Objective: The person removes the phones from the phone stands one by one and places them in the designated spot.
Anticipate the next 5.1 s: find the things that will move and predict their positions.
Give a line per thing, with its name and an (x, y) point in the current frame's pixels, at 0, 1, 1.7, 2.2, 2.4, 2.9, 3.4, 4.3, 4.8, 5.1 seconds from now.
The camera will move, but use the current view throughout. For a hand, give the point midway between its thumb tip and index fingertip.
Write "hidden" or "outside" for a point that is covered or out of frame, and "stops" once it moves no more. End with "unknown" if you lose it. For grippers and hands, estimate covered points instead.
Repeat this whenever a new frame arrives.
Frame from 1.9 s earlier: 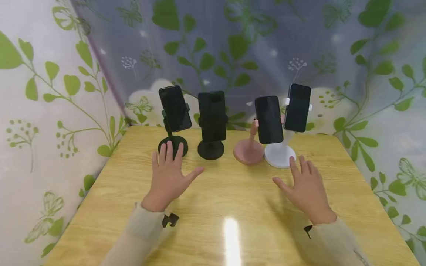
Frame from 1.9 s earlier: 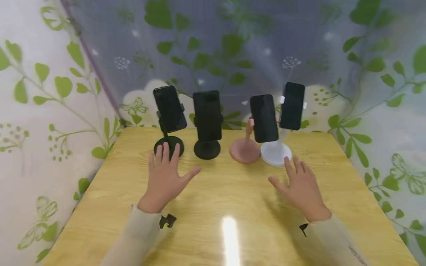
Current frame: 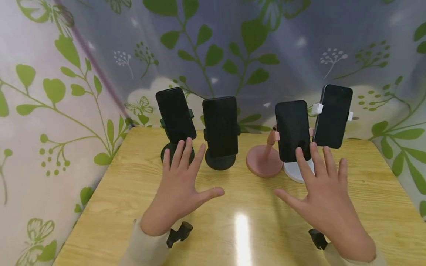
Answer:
dark green phone stand: (171, 149) (171, 149) (171, 149) (171, 149) (171, 149) (171, 149) (171, 149) (173, 162) (149, 184) (132, 215)
black smartphone: (176, 115) (176, 115) (176, 115) (176, 115) (176, 115) (176, 115) (176, 115) (171, 118) (139, 130) (113, 157)

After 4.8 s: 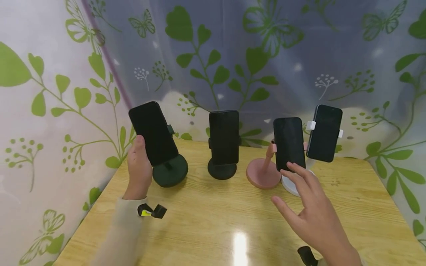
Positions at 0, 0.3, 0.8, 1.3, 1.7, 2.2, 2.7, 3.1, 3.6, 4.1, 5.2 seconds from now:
dark green phone stand: (169, 167) (156, 188) (179, 225) (228, 257) (256, 236) (248, 216) (242, 215) (243, 211) (244, 210) (242, 212) (240, 214)
black smartphone: (154, 134) (131, 155) (154, 202) (231, 212) (263, 196) (269, 192) (266, 191) stops
left hand: (149, 144) (129, 153) (147, 193) (220, 198) (251, 185) (247, 191) stops
right hand: (273, 183) (276, 183) (278, 182) (272, 190) (274, 194) (276, 186) (274, 187) (276, 190) (276, 192) (276, 192) (275, 188)

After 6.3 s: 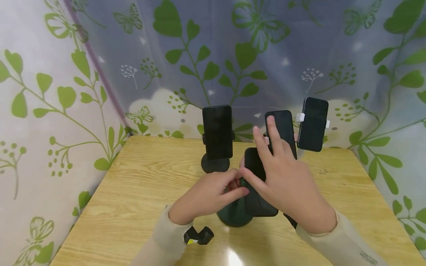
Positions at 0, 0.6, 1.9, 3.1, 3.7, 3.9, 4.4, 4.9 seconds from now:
right hand: (247, 149) (244, 158) (249, 156) (249, 156) (249, 155) (249, 156) (249, 154) (248, 158)

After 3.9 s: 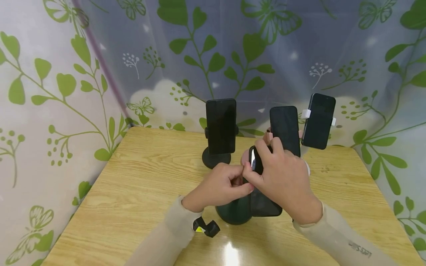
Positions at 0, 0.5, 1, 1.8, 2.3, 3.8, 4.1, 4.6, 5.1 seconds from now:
black smartphone: (264, 184) (265, 184) (266, 185) (266, 186) (267, 187) (268, 190) (268, 192) (268, 195) (269, 196)
right hand: (254, 152) (254, 151) (252, 154) (253, 155) (253, 156) (253, 156) (251, 159) (252, 162) (257, 165)

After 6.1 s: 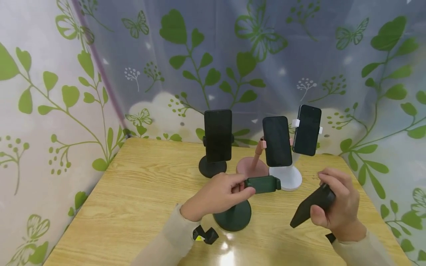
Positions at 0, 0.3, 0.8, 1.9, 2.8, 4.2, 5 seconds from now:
black smartphone: (312, 205) (320, 205) (316, 210) (320, 220) (318, 217) (316, 219) (318, 224)
right hand: (314, 188) (319, 186) (310, 187) (307, 195) (303, 193) (300, 195) (287, 180)

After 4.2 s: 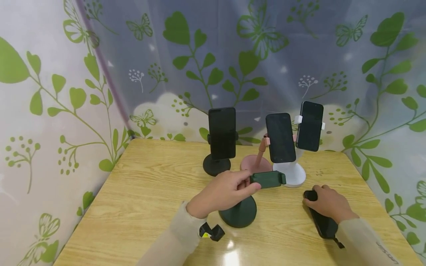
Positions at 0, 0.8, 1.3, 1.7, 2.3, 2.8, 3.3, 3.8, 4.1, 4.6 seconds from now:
dark green phone stand: (238, 208) (241, 207) (242, 205) (244, 206) (245, 205) (244, 205) (244, 205) (242, 204) (241, 210) (228, 204)
left hand: (250, 186) (250, 186) (251, 186) (254, 185) (254, 185) (254, 185) (252, 183) (247, 179) (242, 179) (229, 174)
right hand: (304, 192) (292, 176) (286, 163) (280, 164) (274, 168) stops

